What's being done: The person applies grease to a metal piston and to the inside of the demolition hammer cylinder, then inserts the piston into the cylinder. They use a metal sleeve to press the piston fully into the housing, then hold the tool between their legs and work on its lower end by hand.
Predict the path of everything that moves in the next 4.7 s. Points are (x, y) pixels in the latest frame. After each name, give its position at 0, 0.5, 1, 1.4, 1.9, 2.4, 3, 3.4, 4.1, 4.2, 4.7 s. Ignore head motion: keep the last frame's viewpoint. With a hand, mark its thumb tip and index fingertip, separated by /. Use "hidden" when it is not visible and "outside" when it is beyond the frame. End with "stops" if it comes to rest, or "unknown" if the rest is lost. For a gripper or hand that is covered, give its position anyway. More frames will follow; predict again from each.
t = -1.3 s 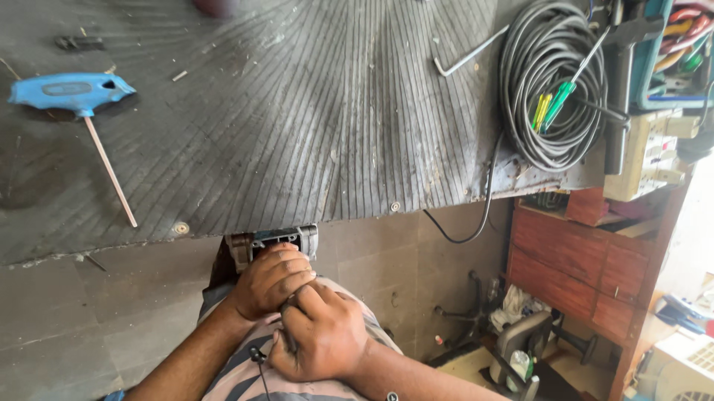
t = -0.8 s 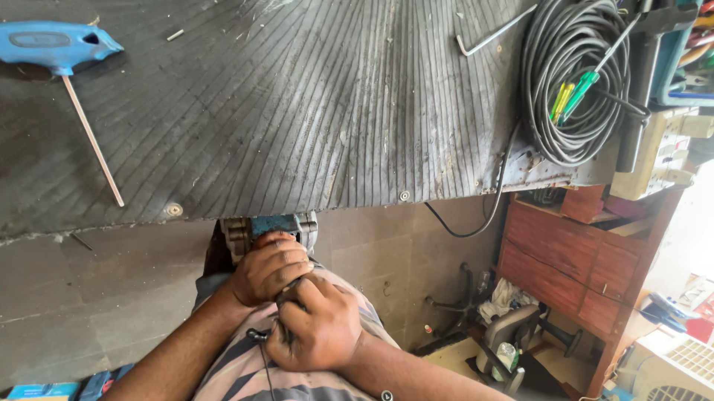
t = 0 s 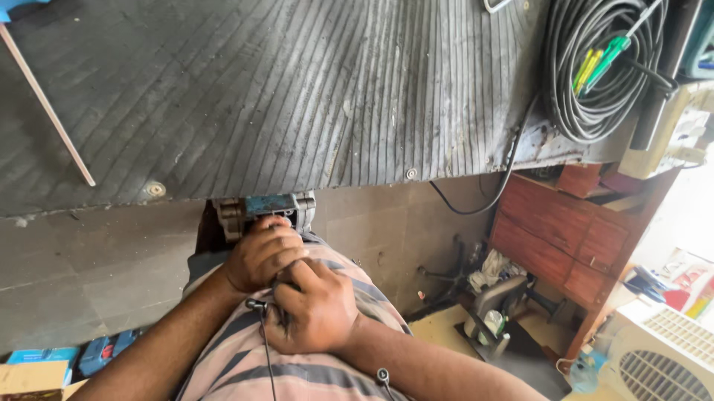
orange and grey demolition hammer: (263, 218) (266, 214) (272, 208) (283, 210) (268, 220) (277, 221) (284, 222) (286, 231) (281, 204) stops
left hand: (299, 260)/(306, 245) (301, 253)/(305, 246) (304, 246)/(305, 234) (302, 243)/(305, 235) (302, 252)/(290, 239) unknown
right hand: (272, 312)/(286, 302) (275, 311)/(285, 292) (275, 301)/(288, 292) (321, 273)/(318, 264) (299, 150)/(275, 136) (315, 126)/(288, 94) (334, 202)/(317, 173) (328, 211)/(304, 193) (320, 186)/(296, 177) (320, 186)/(293, 177) (311, 190)/(286, 187)

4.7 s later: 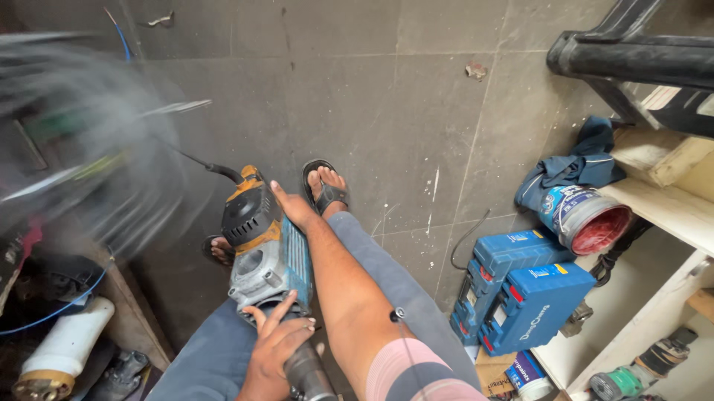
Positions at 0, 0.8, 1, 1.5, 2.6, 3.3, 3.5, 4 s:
orange and grey demolition hammer: (261, 256) (251, 263) (250, 264) (233, 267) (252, 251) (247, 258) stops
left hand: (319, 345)/(312, 331) (338, 336)/(342, 315) (318, 336)/(321, 295) (294, 322)/(318, 323) (298, 300)/(311, 304) (312, 285)/(318, 300) (333, 272)/(334, 293) (293, 295)/(300, 314)
right hand: (248, 156)/(253, 195) (274, 374)/(312, 320) (279, 388)/(296, 323) outside/(264, 328) (219, 364)/(232, 347) (266, 332)/(276, 326) (281, 328)/(292, 319) (274, 352)/(276, 345)

